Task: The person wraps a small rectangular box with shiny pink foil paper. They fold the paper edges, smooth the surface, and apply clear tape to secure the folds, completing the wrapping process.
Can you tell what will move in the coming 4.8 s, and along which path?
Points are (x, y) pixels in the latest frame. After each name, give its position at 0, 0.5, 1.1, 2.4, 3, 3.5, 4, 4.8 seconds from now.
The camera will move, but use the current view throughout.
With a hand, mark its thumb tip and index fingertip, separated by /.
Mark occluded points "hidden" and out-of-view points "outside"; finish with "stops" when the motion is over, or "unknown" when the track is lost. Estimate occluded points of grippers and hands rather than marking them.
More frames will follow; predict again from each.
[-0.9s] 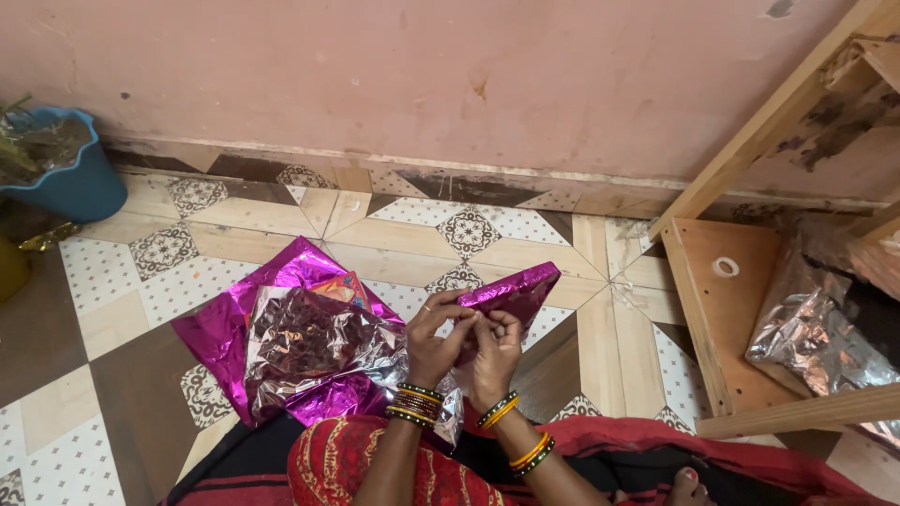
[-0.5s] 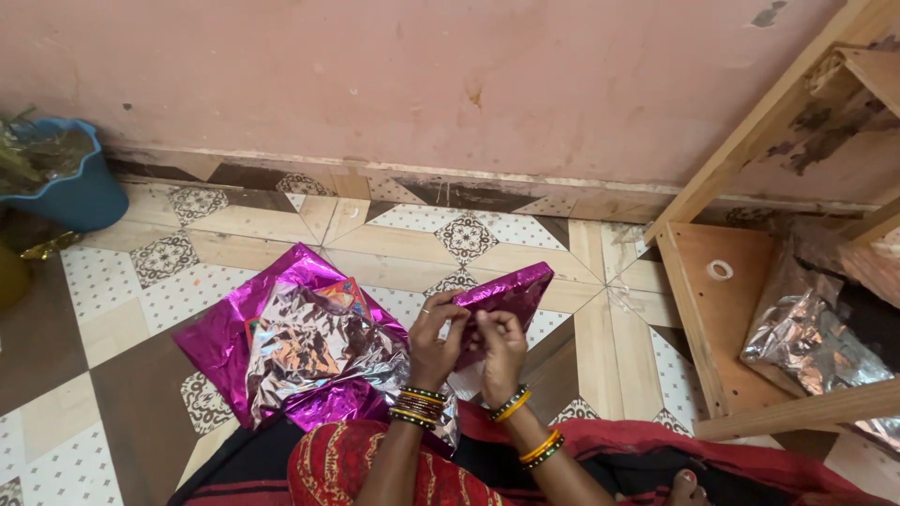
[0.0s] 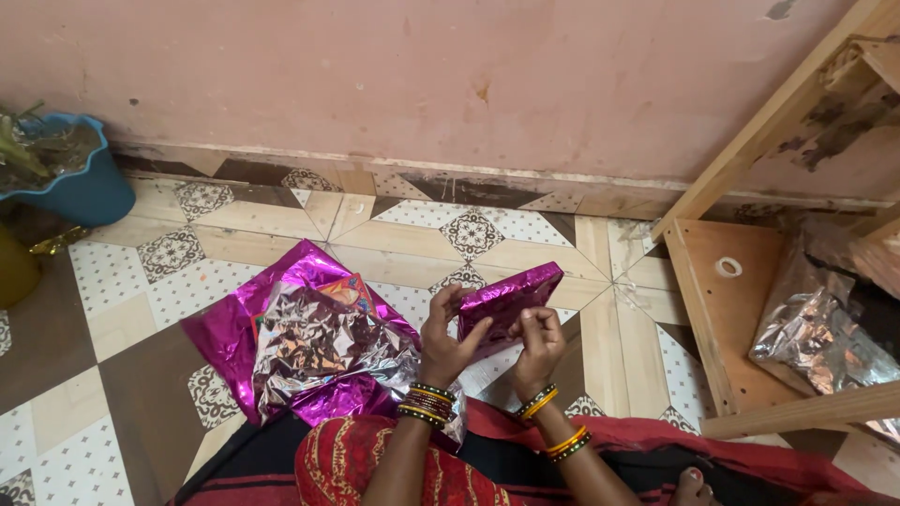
left hand: (487, 321)/(459, 283) (482, 312)/(465, 286) (476, 312)/(470, 294) (479, 318)/(474, 289) (478, 317)/(474, 291) (471, 311)/(474, 292) (489, 341)/(468, 298) (484, 320)/(464, 294)
right hand: (528, 312)/(525, 318) (477, 348)/(477, 343) (473, 338)/(469, 320) (477, 324)/(473, 316) (470, 319)/(474, 311) (465, 309)/(479, 291) (565, 301)/(547, 287) (525, 329)/(544, 304)

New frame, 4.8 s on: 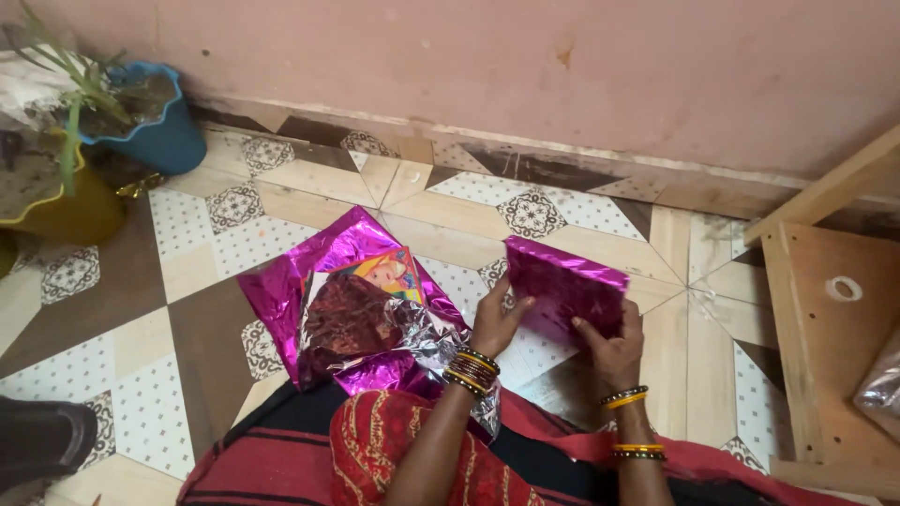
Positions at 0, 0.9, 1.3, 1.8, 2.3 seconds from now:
box wrapped in shiny pink foil: (564, 291) (555, 310) (562, 317) (578, 219) (592, 167)
left hand: (533, 298)/(515, 265) (472, 297)/(473, 302) (526, 267)/(497, 282) (519, 207)/(505, 204) (527, 168)/(513, 159)
right hand: (576, 316)/(603, 291) (647, 308)/(638, 319) (614, 309)/(629, 328) (654, 219)/(653, 210) (672, 171)/(669, 157)

